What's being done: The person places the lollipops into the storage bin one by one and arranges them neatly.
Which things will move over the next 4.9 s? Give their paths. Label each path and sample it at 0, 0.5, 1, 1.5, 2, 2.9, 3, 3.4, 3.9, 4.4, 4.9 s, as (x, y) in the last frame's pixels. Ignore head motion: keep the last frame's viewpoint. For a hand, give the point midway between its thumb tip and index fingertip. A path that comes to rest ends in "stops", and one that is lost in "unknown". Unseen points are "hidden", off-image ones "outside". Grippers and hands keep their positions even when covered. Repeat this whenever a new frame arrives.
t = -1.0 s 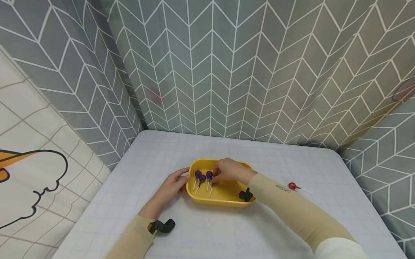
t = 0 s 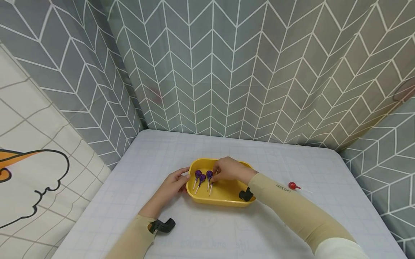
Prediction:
right hand: (211, 179) (212, 180) (212, 178) (213, 177) (215, 171) (225, 162) (226, 161) (236, 160) (248, 162) (262, 164) (276, 167)

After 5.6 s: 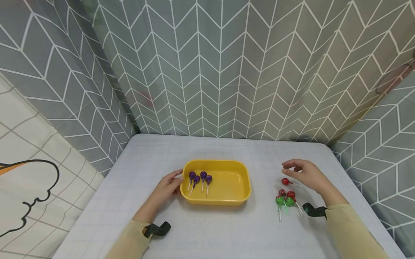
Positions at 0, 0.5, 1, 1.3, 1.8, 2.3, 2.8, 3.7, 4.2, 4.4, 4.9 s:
red lollipop: (287, 182) (287, 182) (287, 182) (287, 182) (287, 183) (286, 182) (287, 182) (293, 178) (287, 173) (283, 172) (276, 170)
right hand: (283, 170) (286, 174) (287, 178) (285, 180) (285, 183) (284, 184) (285, 184) (291, 176) (285, 171) (282, 170) (274, 169)

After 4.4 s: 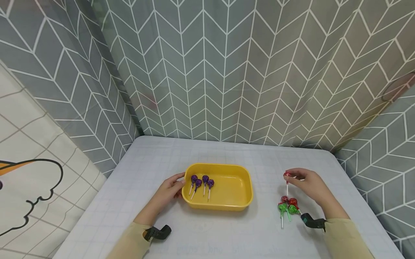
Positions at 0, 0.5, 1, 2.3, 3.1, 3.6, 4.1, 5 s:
red lollipop: (287, 178) (279, 176) (270, 174) (252, 173) (242, 173) (236, 174) (231, 175) (227, 175)
right hand: (286, 176) (277, 174) (267, 173) (249, 171) (238, 172) (232, 173) (227, 175) (223, 175)

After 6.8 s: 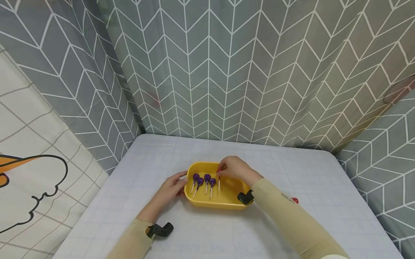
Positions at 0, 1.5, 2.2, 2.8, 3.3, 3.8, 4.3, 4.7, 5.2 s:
right hand: (217, 176) (217, 180) (218, 179) (220, 174) (223, 169) (229, 166) (238, 166) (249, 168) (259, 173)

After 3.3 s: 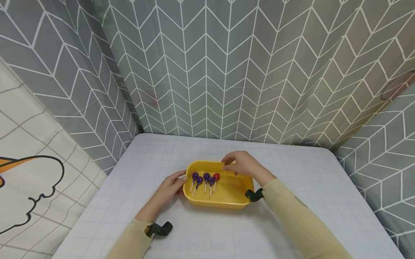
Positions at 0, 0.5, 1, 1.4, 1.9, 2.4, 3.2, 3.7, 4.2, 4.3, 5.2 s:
right hand: (221, 167) (227, 164) (237, 164) (248, 166) (258, 171) (266, 175) (279, 185) (288, 190) (295, 196) (296, 197) (293, 200)

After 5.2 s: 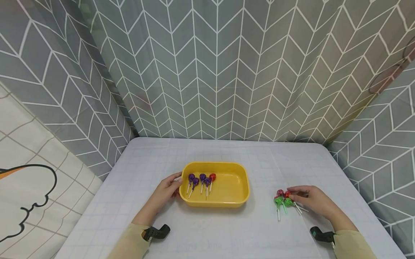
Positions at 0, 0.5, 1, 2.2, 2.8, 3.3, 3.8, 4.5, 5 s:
red lollipop: (289, 196) (289, 196) (288, 195) (285, 183) (272, 176) (262, 171) (251, 170) (239, 170) (231, 170)
right hand: (289, 196) (288, 197) (287, 196) (284, 181) (270, 174) (259, 170) (249, 168) (236, 168) (228, 169)

